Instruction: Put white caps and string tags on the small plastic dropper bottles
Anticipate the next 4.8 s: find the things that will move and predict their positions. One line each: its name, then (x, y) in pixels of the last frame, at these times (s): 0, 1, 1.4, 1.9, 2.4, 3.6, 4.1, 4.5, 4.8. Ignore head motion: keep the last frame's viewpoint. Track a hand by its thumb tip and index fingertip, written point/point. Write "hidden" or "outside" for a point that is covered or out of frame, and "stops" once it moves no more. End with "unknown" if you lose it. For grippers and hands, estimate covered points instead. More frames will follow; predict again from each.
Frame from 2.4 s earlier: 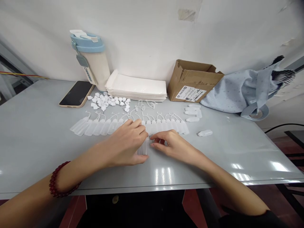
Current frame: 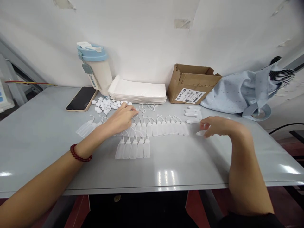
small translucent dropper bottle: (202, 132) (155, 132) (155, 130) (155, 130) (156, 131) (153, 148) stops
white cap with thin string-like tip: (138, 112) (150, 121) (154, 124) (156, 124) (159, 123) (154, 139) stops
left hand: (129, 117)/(138, 116) (148, 122)/(148, 123) (149, 125)/(153, 128) (149, 128)/(157, 129) (151, 137)/(160, 122) (153, 154)/(153, 142) (154, 155)/(151, 142) (146, 132)/(143, 128) (128, 122)/(130, 118)
right hand: (207, 136)/(202, 131) (156, 139)/(156, 133) (156, 136)/(153, 122) (155, 134)/(156, 123) (155, 133)/(159, 125) (161, 143)/(162, 153) (160, 142)/(157, 148) stops

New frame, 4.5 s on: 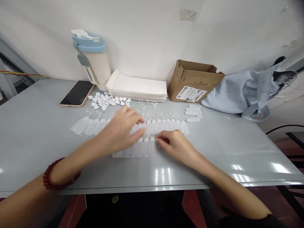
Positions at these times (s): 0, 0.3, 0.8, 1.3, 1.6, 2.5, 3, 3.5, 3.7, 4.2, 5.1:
white cap with thin string-like tip: hidden hidden hidden hidden hidden hidden hidden hidden hidden (145, 109) (138, 92)
left hand: (145, 131)/(143, 126) (127, 119)/(129, 115) (131, 133)/(136, 119) (133, 135)/(136, 120) (134, 134)/(135, 120) (133, 132)/(134, 121) (133, 132)/(135, 120) (133, 132)/(135, 121) (133, 129)/(135, 119) (144, 109)/(143, 112) (138, 90)/(137, 92)
right hand: (160, 139)/(157, 146) (160, 140)/(157, 146) (160, 140)/(156, 146) (159, 139)/(156, 145) (159, 140)/(156, 145) (159, 139)/(157, 145) (159, 139)/(156, 145) (159, 139)/(156, 145) (164, 133)/(162, 140) (198, 109)/(195, 110) (199, 119)/(195, 117)

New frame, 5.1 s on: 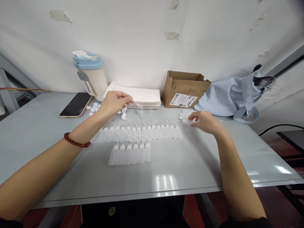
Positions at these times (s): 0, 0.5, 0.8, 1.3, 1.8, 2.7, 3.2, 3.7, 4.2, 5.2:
small translucent dropper bottle: (189, 121) (184, 117) (174, 116) (148, 135) (148, 136) (150, 134) (151, 134) (153, 135) (151, 138) (154, 152)
white cap with thin string-like tip: (133, 101) (133, 97) (135, 102) (147, 127) (150, 128) (151, 128) (153, 125) (153, 125) (153, 129) (155, 143)
left hand: (133, 99)/(132, 101) (133, 97)/(133, 99) (135, 102)/(135, 104) (144, 125)/(147, 129) (145, 132)/(153, 131) (143, 133)/(154, 137) (144, 131)/(151, 128) (152, 142)/(154, 125) (151, 140)/(156, 130) (155, 156)/(154, 144)
right hand: (193, 124)/(189, 122) (186, 120)/(185, 118) (175, 121)/(173, 116) (150, 142)/(146, 137) (151, 141)/(147, 124) (152, 139)/(149, 130) (153, 137)/(148, 126) (156, 136)/(147, 127) (156, 132)/(151, 130) (159, 146)/(159, 152)

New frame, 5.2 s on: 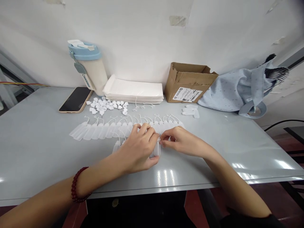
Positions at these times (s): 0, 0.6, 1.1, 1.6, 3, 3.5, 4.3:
small translucent dropper bottle: (188, 113) (188, 113) (188, 113) (188, 113) (189, 113) (185, 112) (157, 128)
white cap with thin string-like tip: hidden hidden hidden hidden (132, 108) (140, 112) (154, 122)
left hand: (158, 152)/(156, 140) (158, 154)/(153, 142) (158, 155)/(152, 142) (149, 131)/(144, 128) (131, 110)/(134, 102) (137, 114)/(143, 112) (149, 126)/(155, 125)
right hand: (162, 142)/(161, 148) (161, 143)/(161, 149) (160, 144)/(161, 149) (170, 126)/(172, 133) (189, 115)/(185, 112) (178, 112)/(177, 108) (159, 132)/(155, 119)

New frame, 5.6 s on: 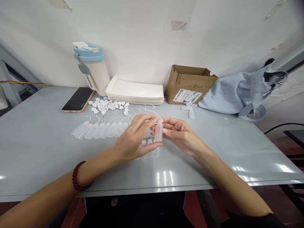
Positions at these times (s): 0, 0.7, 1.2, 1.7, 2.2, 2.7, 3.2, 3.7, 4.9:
small translucent dropper bottle: (159, 132) (159, 139) (161, 146) (163, 147) stops
white cap with thin string-like tip: (160, 122) (160, 129) (163, 137) (164, 138) (163, 140) (162, 139) stops
left hand: (160, 141)/(164, 121) (159, 145)/(163, 130) (163, 153)/(164, 138) (166, 157)/(163, 140) (165, 157)/(161, 141) (165, 156)/(160, 141) (165, 157)/(160, 141) (168, 158)/(161, 139) (133, 110)/(139, 109)
right hand: (162, 131)/(156, 123) (161, 128)/(157, 134) (165, 138)/(170, 149) (169, 139)/(168, 148) (170, 143)/(168, 149) (167, 147)/(164, 144) (167, 147)/(163, 144) (168, 146)/(164, 144) (193, 115)/(189, 114)

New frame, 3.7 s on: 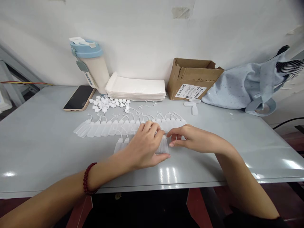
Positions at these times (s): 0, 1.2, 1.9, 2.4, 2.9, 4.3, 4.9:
small translucent dropper bottle: (194, 110) (195, 109) (168, 116) (154, 127) (155, 128) (163, 130) (168, 140)
white cap with thin string-like tip: hidden (136, 105) (143, 109) (155, 119) (156, 121) (163, 121) (168, 131)
left hand: (170, 156)/(163, 137) (134, 108)/(140, 106) (143, 112)/(143, 109) (151, 123)/(156, 123) (152, 123)/(157, 123) (162, 139)/(165, 121) (170, 150)/(169, 133)
right hand: (170, 144)/(167, 142) (197, 111)/(192, 110) (170, 119)/(173, 111) (159, 132)/(157, 119) (159, 132)/(157, 121) (161, 131)/(165, 125) (170, 138)/(168, 137)

